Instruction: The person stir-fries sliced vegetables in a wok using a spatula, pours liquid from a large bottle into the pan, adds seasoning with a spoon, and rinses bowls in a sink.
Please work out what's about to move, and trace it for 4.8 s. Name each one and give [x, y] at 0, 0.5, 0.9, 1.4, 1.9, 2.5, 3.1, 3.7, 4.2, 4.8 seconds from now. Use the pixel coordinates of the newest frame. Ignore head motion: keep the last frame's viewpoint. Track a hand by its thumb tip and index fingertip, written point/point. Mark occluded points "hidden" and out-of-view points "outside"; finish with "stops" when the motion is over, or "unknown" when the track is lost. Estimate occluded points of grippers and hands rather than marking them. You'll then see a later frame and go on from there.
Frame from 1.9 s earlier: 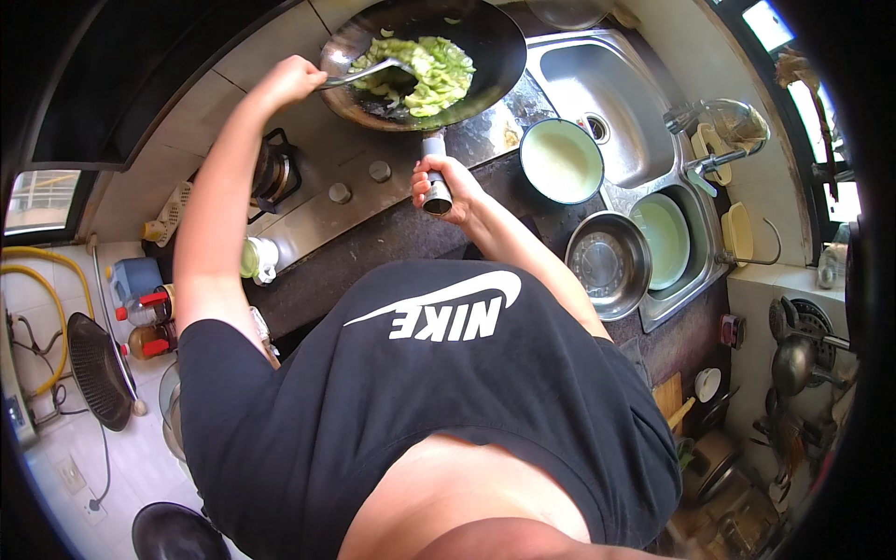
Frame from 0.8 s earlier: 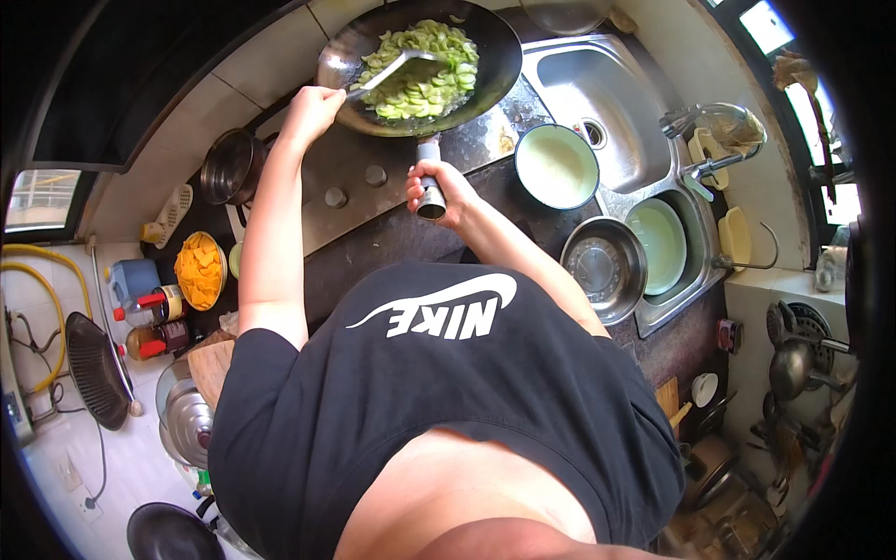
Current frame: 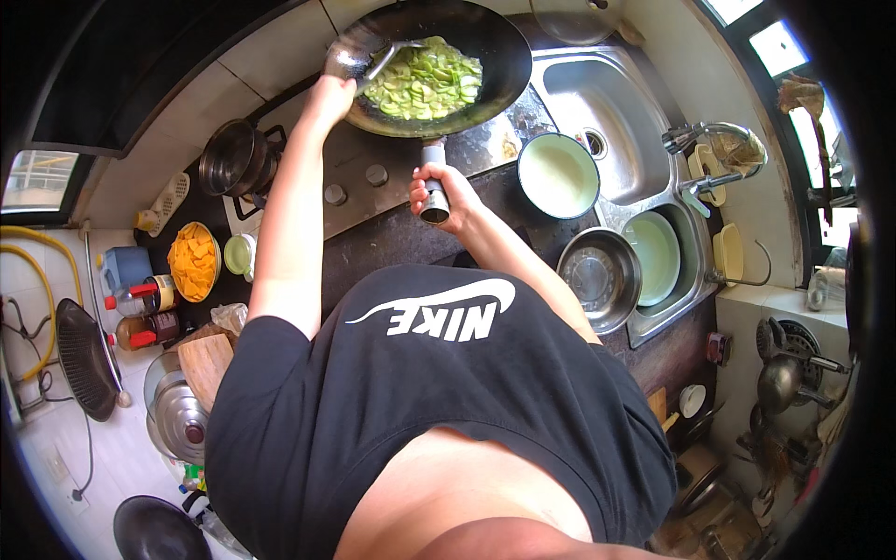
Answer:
metal spatula: [384, 59] [402, 44] [372, 110] [422, 86] [384, 90] [399, 65] [388, 50] [418, 93] [333, 84] [378, 62]
left hand: [353, 80]/[345, 99] [381, 62]/[371, 74] [329, 127]/[321, 137] [375, 103]/[364, 122] [335, 96]/[330, 97] [351, 49]/[346, 49] [341, 51]/[356, 42] [392, 105]/[389, 100] [283, 62]/[299, 50] [324, 54]/[352, 40]

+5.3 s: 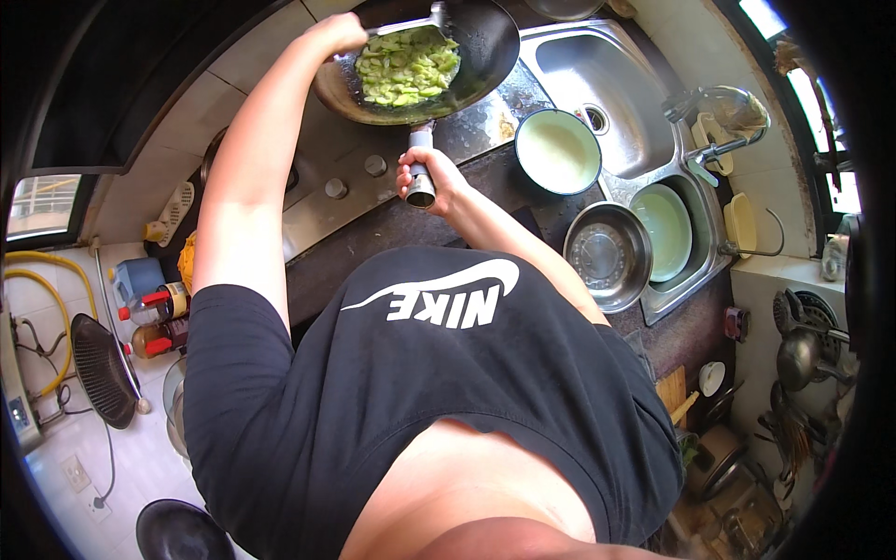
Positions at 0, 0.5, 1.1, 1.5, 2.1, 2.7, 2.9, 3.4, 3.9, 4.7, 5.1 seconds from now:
metal spatula: [399, 27] [323, 99] [429, 56] [465, 52] [488, 61] [438, 59] [475, 47] [436, 51] [479, 55] [474, 56] [451, 59]
dark wok with metal handle: [416, 57] [418, 60] [401, 62] stops
left hand: [356, 41]/[345, 47] [268, 117]/[267, 125] [401, 104]/[408, 66] [423, 148]/[423, 146] [436, 151]/[456, 160] [437, 154]/[455, 164] [435, 154]/[453, 164] [436, 154]/[454, 164] [435, 153]/[454, 163] [439, 149]/[445, 153] [438, 151]/[446, 156]
right hand: [403, 161]/[406, 163] [412, 157]/[416, 161] [424, 86]/[402, 112] [508, 80]/[523, 84] [552, 74]/[549, 68] [498, 68]/[494, 58] [560, 55]/[551, 44] [491, 71]/[490, 63] [571, 66]/[567, 54] [544, 67]/[543, 58] [498, 82]/[503, 73]

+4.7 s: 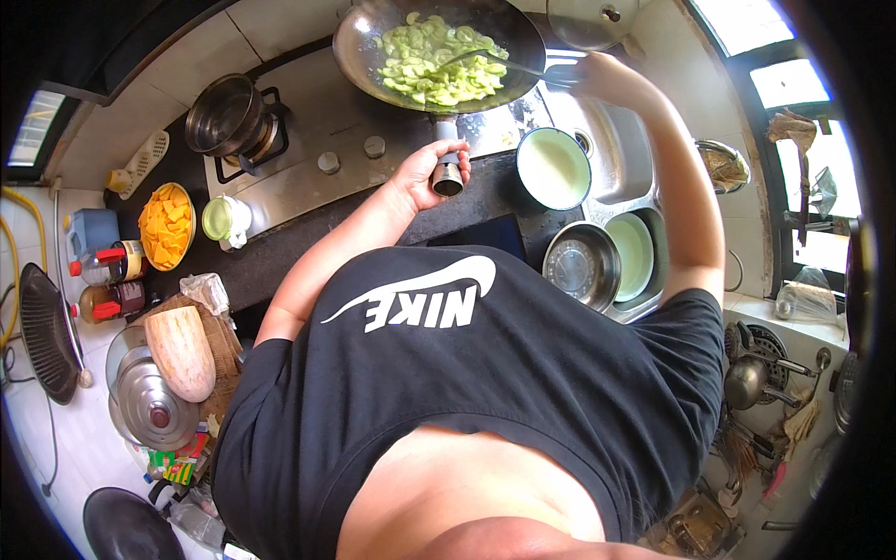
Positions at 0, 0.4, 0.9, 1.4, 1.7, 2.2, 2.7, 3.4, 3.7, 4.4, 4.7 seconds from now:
metal spatula: [507, 63] [477, 59] [494, 64] [470, 47] [474, 58] [489, 74] [508, 66] [453, 58] [513, 72] [486, 46] [536, 81]
right hand: [570, 89]/[569, 81] [517, 91]/[522, 84] [560, 91]/[556, 78] [507, 79]/[511, 70] [523, 81]/[527, 74] [543, 105]/[544, 96] [572, 89]/[570, 82] [494, 88]/[496, 77] [585, 104]/[582, 94] [526, 71]/[528, 63] [601, 110]/[595, 94]

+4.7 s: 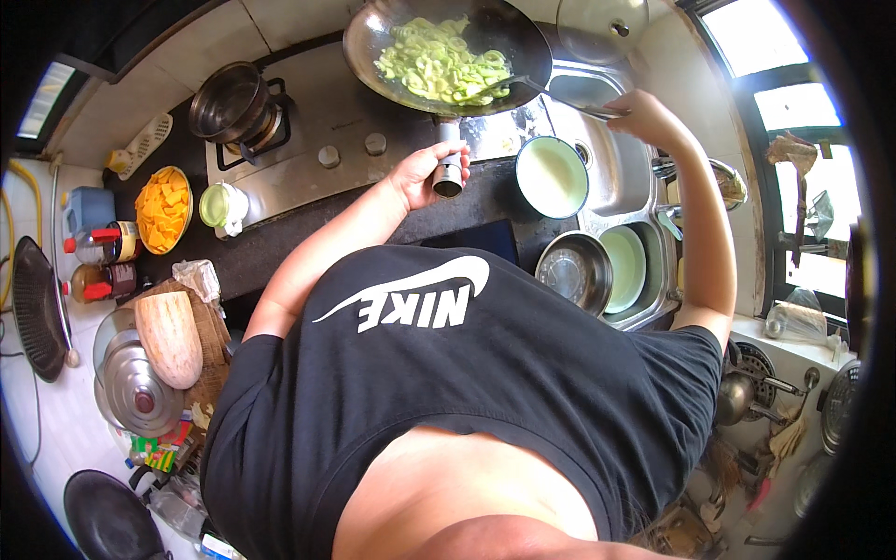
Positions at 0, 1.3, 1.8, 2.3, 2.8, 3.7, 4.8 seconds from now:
metal spatula: [546, 92] [476, 51] [534, 99] [463, 62] [501, 85] [495, 72] [462, 58]
right hand: [608, 126]/[603, 110] [511, 87]/[513, 78] [594, 124]/[590, 114] [508, 93]/[508, 85] [543, 117]/[546, 105] [530, 107]/[532, 92] [499, 94]/[501, 83]

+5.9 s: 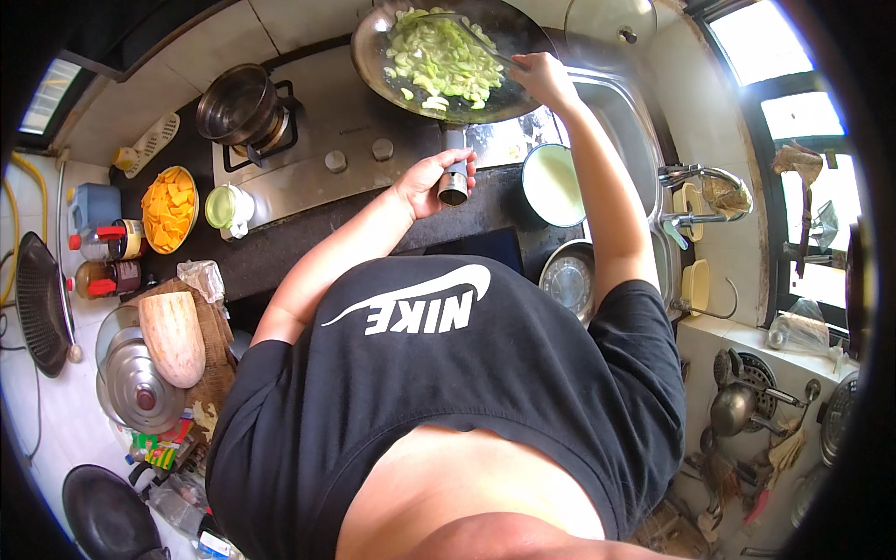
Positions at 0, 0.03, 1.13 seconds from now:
metal spatula: [480, 42] [482, 41] [526, 88]
right hand: [513, 77]/[516, 64] [514, 76]/[516, 64] [588, 118]/[579, 101]

